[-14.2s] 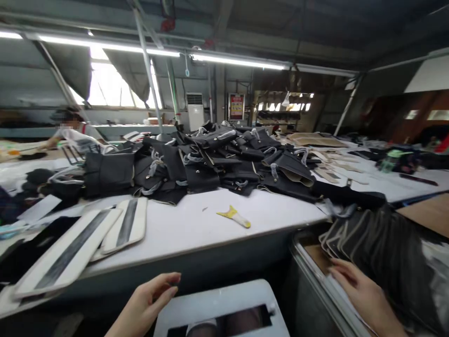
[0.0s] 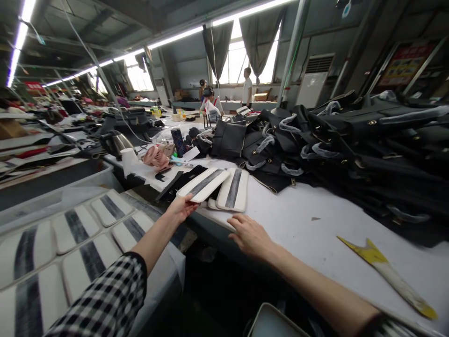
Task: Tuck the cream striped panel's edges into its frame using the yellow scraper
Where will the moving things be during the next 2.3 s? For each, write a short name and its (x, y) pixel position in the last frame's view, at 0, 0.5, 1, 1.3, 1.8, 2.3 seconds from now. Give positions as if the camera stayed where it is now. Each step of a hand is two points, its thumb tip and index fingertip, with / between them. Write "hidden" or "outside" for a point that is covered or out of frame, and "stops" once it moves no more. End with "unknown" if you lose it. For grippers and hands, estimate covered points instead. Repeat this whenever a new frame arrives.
large cream striped panel: (204, 183) (200, 164) (199, 151) (183, 128) (209, 127) hidden
small cream striped panel: (213, 201) (215, 204) (209, 189) (203, 183) (208, 195) (204, 201)
left hand: (192, 193)/(194, 195) (184, 170)/(186, 172) (182, 154)/(180, 160) (164, 130)/(162, 133) (179, 121)/(176, 124) unknown
right hand: (231, 235)/(227, 223) (215, 207)/(221, 205) (221, 201)/(224, 206) (222, 199)/(224, 202) (198, 222)/(201, 216) (246, 162)/(225, 173)

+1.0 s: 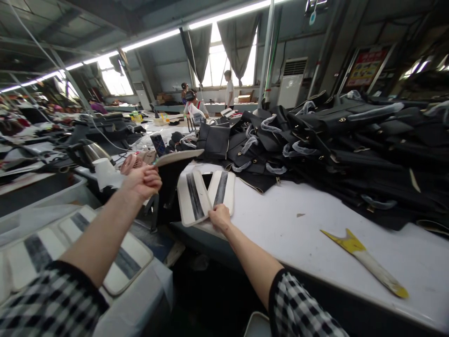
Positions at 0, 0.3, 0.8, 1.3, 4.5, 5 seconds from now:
large cream striped panel: (177, 157) (156, 134) (183, 133) hidden outside outside
small cream striped panel: (194, 196) (187, 190) (192, 202) (189, 207) stops
left hand: (158, 162)/(156, 168) (133, 137)/(130, 141) (147, 127)/(143, 131) unknown
right hand: (206, 208)/(209, 212) (207, 206)/(210, 208) (182, 234)/(185, 226) (226, 166)/(206, 179) outside outside

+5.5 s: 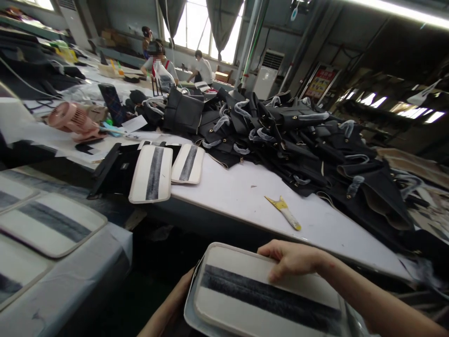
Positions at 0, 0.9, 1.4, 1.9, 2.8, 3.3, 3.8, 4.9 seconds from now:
large cream striped panel: (268, 297) (254, 294) (254, 290) (257, 299) (261, 302) (262, 302) (268, 307) (268, 310)
black leather bag body: (196, 270) hidden hidden (198, 262) (200, 262) (204, 261) (207, 260) (209, 262)
right hand: (275, 289)/(258, 274) (230, 307)/(226, 269) (207, 303)/(202, 273) (209, 308)/(203, 273) (207, 310)/(204, 274) (209, 311)/(207, 272) (213, 309)/(212, 272) (215, 310)/(215, 274)

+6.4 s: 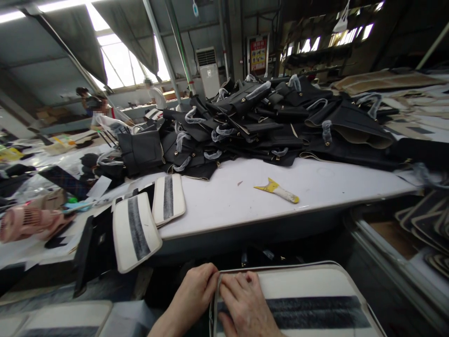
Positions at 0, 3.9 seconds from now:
black leather bag body: (214, 290) (212, 312)
left hand: (219, 272)/(217, 286) (216, 304)/(232, 296)
right hand: (218, 317)/(216, 293) outside/(216, 308)

